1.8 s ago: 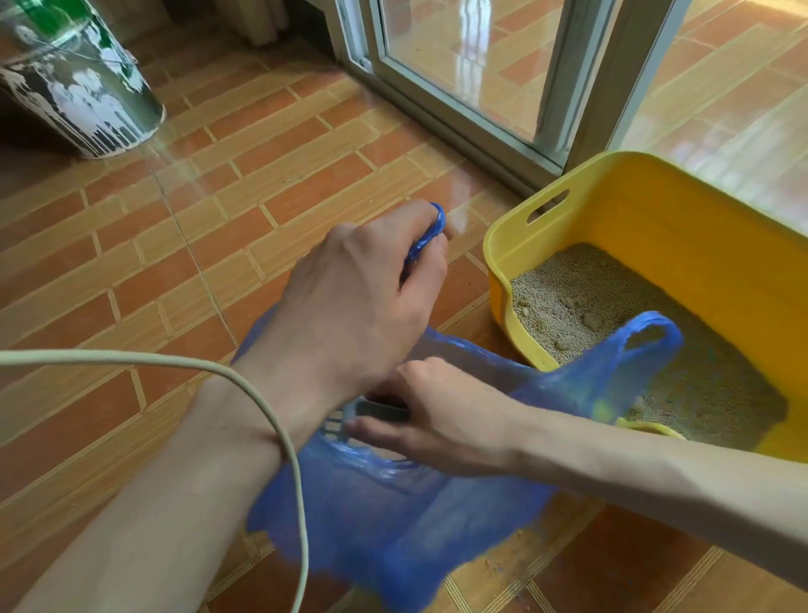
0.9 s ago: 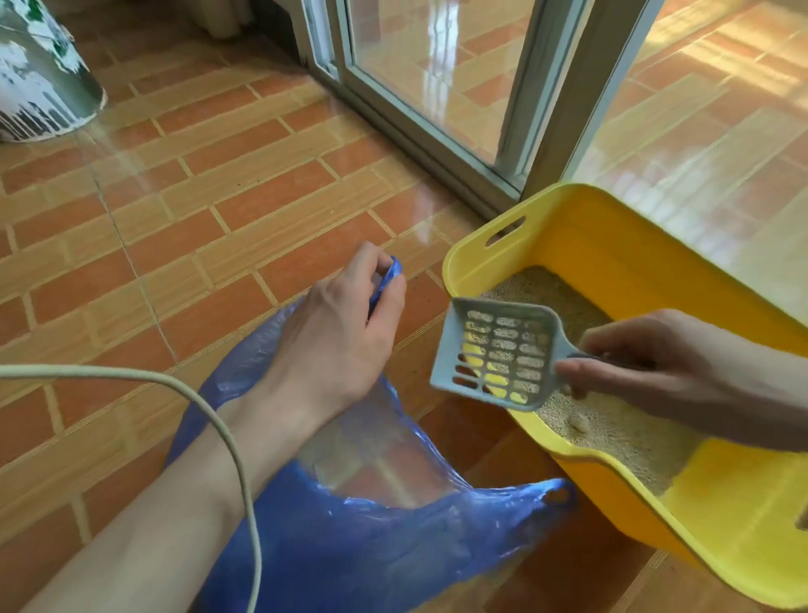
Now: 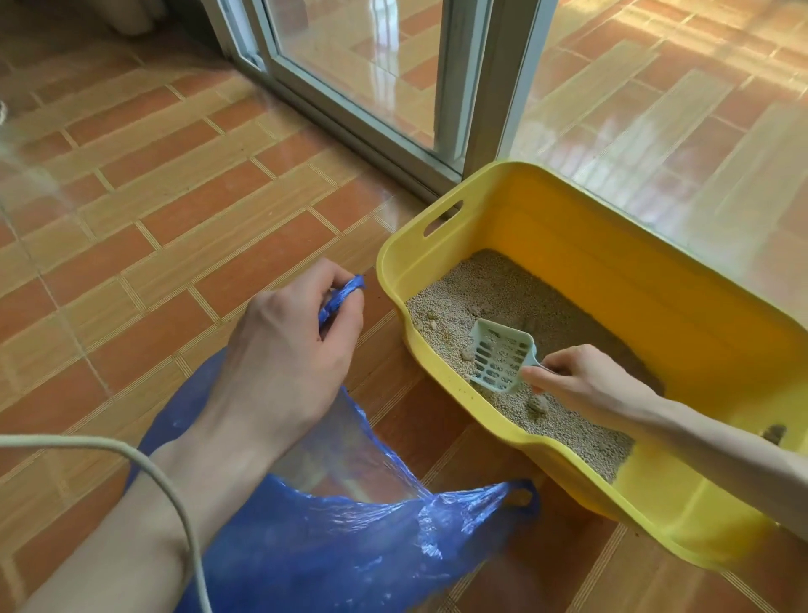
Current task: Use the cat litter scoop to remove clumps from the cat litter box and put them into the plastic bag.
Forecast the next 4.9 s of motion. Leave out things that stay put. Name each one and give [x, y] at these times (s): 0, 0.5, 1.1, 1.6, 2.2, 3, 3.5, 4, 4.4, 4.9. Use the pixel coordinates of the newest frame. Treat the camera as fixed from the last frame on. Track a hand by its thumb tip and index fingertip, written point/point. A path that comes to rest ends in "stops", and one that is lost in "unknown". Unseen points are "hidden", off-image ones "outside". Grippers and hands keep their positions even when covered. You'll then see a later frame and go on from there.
light blue slotted litter scoop: [502, 356] [513, 339] [510, 337] [463, 336] [307, 444] [338, 419] [544, 361] [528, 391] [510, 377] [503, 353]
blue plastic bag: [322, 525] [329, 521] [313, 519] [298, 529] [248, 583] [269, 550] [308, 516] [338, 493] stops
left hand: [357, 295]/[355, 315] [359, 270]/[357, 292] [343, 279]/[340, 302] [323, 272]/[324, 306] [316, 290]/[329, 314] [323, 292]/[343, 299] [350, 293]/[352, 327] [375, 295]/[371, 326] [386, 293]/[381, 328] [387, 291]/[378, 327]
right hand: [522, 368]/[537, 396] [537, 352]/[537, 389] [535, 354]/[528, 390] [514, 364]/[522, 410] [341, 454]/[382, 482] [367, 431]/[405, 426] [568, 380]/[605, 416] [556, 400]/[588, 430] [533, 390]/[546, 421] [522, 370]/[524, 402]

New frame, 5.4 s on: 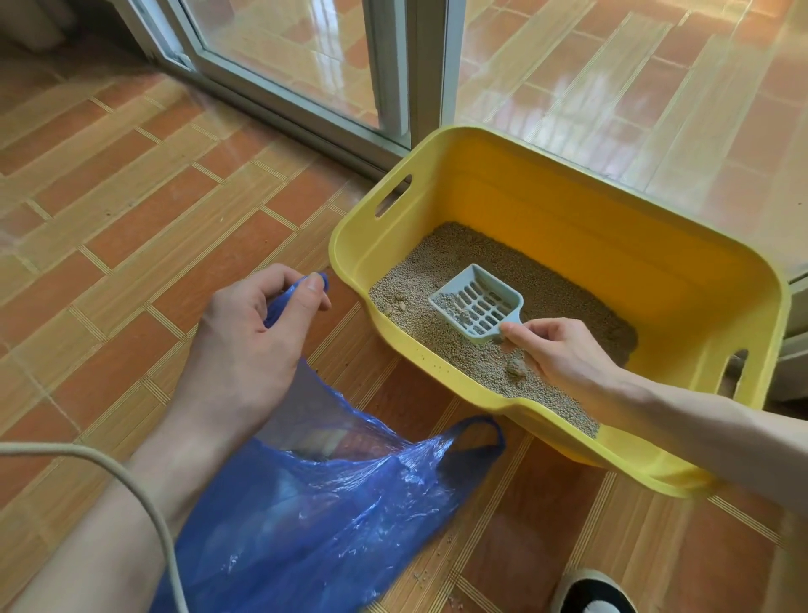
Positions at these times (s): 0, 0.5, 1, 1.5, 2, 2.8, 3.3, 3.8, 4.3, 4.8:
light blue slotted litter scoop: [478, 305] [483, 288] [424, 324] [311, 441] [294, 431] [413, 352] [574, 360] [538, 366] [492, 352] [472, 317]
blue plastic bag: [307, 495] [303, 496] [285, 514] [244, 565] [250, 565] [269, 523] [291, 505] [299, 496] [293, 505] [289, 506]
left hand: [321, 277]/[326, 315] [316, 279]/[323, 319] [277, 278]/[299, 302] [253, 281]/[277, 305] [260, 282]/[284, 306] [290, 280]/[309, 301] [316, 279]/[327, 300] [318, 281]/[334, 302] [315, 282]/[331, 305] [309, 283]/[327, 305]
right hand: [505, 318]/[502, 350] [511, 308]/[504, 339] [475, 342]/[486, 382] [347, 448]/[394, 466] [326, 434]/[352, 427] [452, 366]/[486, 396] [599, 359]/[626, 389] [562, 369]/[584, 399] [506, 356]/[521, 386] [498, 333]/[502, 367]

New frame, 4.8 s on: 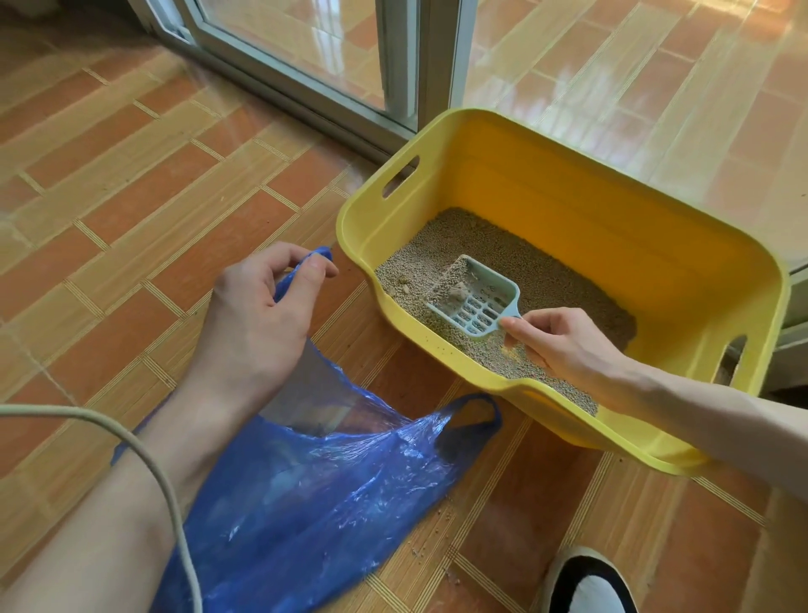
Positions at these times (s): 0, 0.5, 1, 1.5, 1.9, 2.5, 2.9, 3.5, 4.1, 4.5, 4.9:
light blue slotted litter scoop: [477, 300] [476, 294] [456, 287] [330, 387] [286, 407] [294, 410] [304, 397] [529, 297] [519, 324] [498, 322] [481, 319]
blue plastic bag: [298, 475] [298, 478] [293, 482] [265, 513] [255, 530] [255, 525] [261, 515] [288, 480] [296, 473] stops
left hand: [320, 257]/[338, 280] [319, 256]/[335, 281] [302, 252]/[324, 277] [261, 251]/[286, 275] [249, 253]/[277, 276] [261, 254]/[285, 273] [275, 254]/[297, 276] [309, 259]/[327, 280] [314, 259]/[328, 284] [311, 263]/[325, 285] [310, 266]/[328, 287]
right hand: [503, 316]/[505, 350] [507, 313]/[505, 346] [495, 309]/[500, 348] [379, 397]/[408, 436] [318, 413]/[351, 441] [326, 411]/[354, 414] [333, 401]/[371, 407] [553, 301]/[568, 328] [541, 321]/[559, 348] [514, 324]/[529, 347] [501, 323]/[513, 349]

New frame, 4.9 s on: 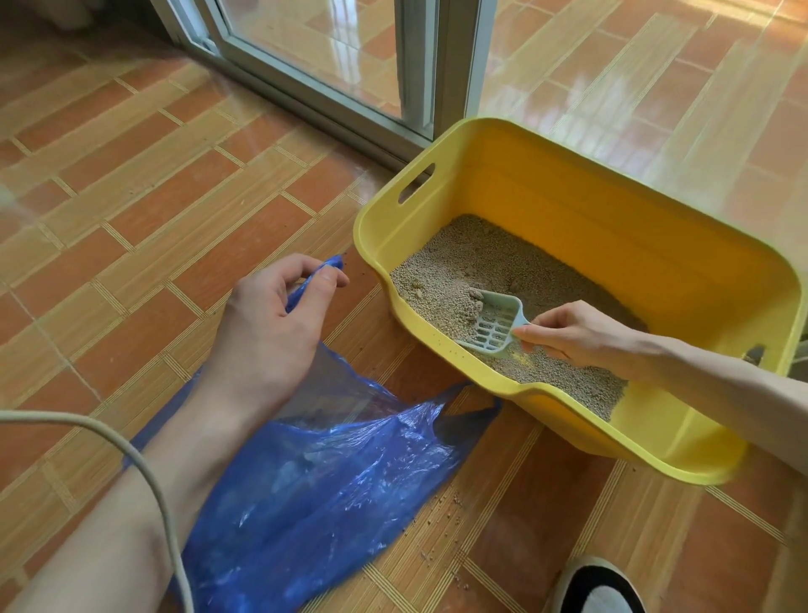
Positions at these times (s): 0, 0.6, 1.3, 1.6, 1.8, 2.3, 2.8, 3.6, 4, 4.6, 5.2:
light blue slotted litter scoop: [494, 324] [486, 285] [499, 273] [480, 271] [435, 325] [304, 407] [297, 405] [346, 385] [504, 308] [570, 275] [525, 277]
blue plastic bag: [312, 470] [313, 466] [310, 468] [305, 471] [298, 476] [262, 524] [263, 527] [275, 511] [292, 489] [313, 469] [312, 458]
left hand: [329, 268]/[346, 289] [331, 266]/[349, 287] [327, 265]/[344, 286] [321, 261]/[338, 286] [308, 259]/[329, 281] [272, 263]/[297, 288] [273, 269]/[299, 291] [282, 270]/[310, 288] [308, 270]/[327, 291] [336, 273]/[353, 293] [340, 272]/[355, 287]
right hand: [513, 329]/[525, 355] [521, 303]/[522, 330] [531, 291]/[528, 317] [520, 292]/[524, 326] [489, 332]/[512, 370] [342, 398]/[375, 431] [324, 414]/[361, 428] [373, 386]/[408, 388] [532, 317]/[553, 351] [592, 283]/[611, 310] [546, 286]/[558, 308]

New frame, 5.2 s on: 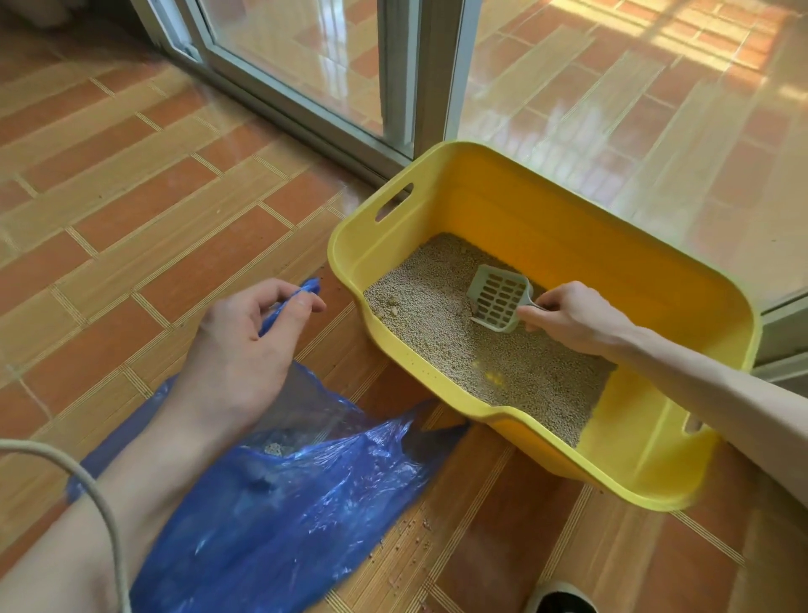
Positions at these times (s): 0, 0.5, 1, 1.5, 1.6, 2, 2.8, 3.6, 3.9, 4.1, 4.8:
light blue slotted litter scoop: [499, 298] [480, 304] [485, 292] [475, 289] [473, 291] [476, 286] [320, 386] [269, 442] [257, 434] [268, 428] [418, 333]
blue plastic bag: [271, 487] [269, 487] [267, 490] [265, 493] [265, 493] [265, 495] [228, 539] [201, 563] [206, 554] [213, 548] [242, 507]
left hand: [309, 292]/[325, 307] [306, 291]/[322, 308] [305, 291]/[323, 304] [299, 292]/[319, 304] [296, 293]/[318, 303] [291, 292]/[312, 308] [245, 290]/[269, 311] [231, 283]/[260, 295] [246, 282]/[271, 295] [246, 283]/[274, 295] [266, 280]/[290, 292]
right hand: [519, 307]/[531, 330] [496, 313]/[497, 335] [509, 311]/[505, 337] [501, 313]/[495, 340] [500, 315]/[494, 342] [504, 308]/[499, 336] [362, 392]/[381, 436] [293, 458]/[339, 479] [304, 449]/[310, 447] [330, 448]/[324, 446] [453, 346]/[488, 362]

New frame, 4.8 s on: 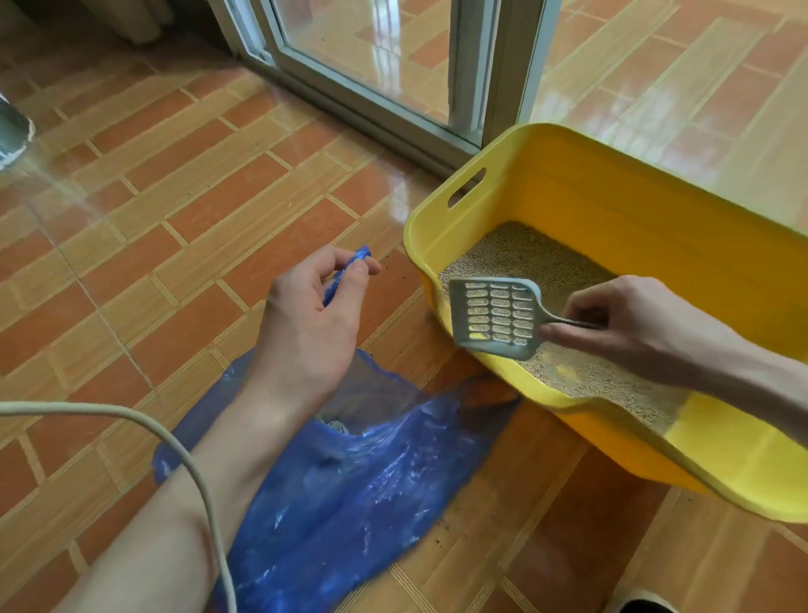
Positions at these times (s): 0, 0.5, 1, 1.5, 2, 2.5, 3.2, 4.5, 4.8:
light blue slotted litter scoop: [497, 317] [588, 228] [557, 222] [549, 265] [521, 263] [526, 271] [546, 257] [450, 373] [394, 402]
blue plastic bag: [335, 474] [348, 455] [348, 449] [349, 454] [348, 458] [348, 456] [347, 456] [338, 483] [323, 503]
left hand: [355, 260]/[377, 272] [365, 262]/[386, 275] [372, 264]/[391, 278] [374, 268]/[394, 281] [375, 264]/[390, 278] [371, 264]/[391, 276] [369, 264]/[390, 277] [348, 264]/[375, 271] [344, 266]/[366, 280]
right hand: [537, 330]/[573, 348] [613, 247]/[642, 262] [588, 237]/[608, 248] [574, 285]/[589, 303] [539, 281]/[553, 303] [545, 293]/[543, 317] [568, 281]/[560, 309] [502, 407]/[531, 472] [426, 419]/[447, 469]

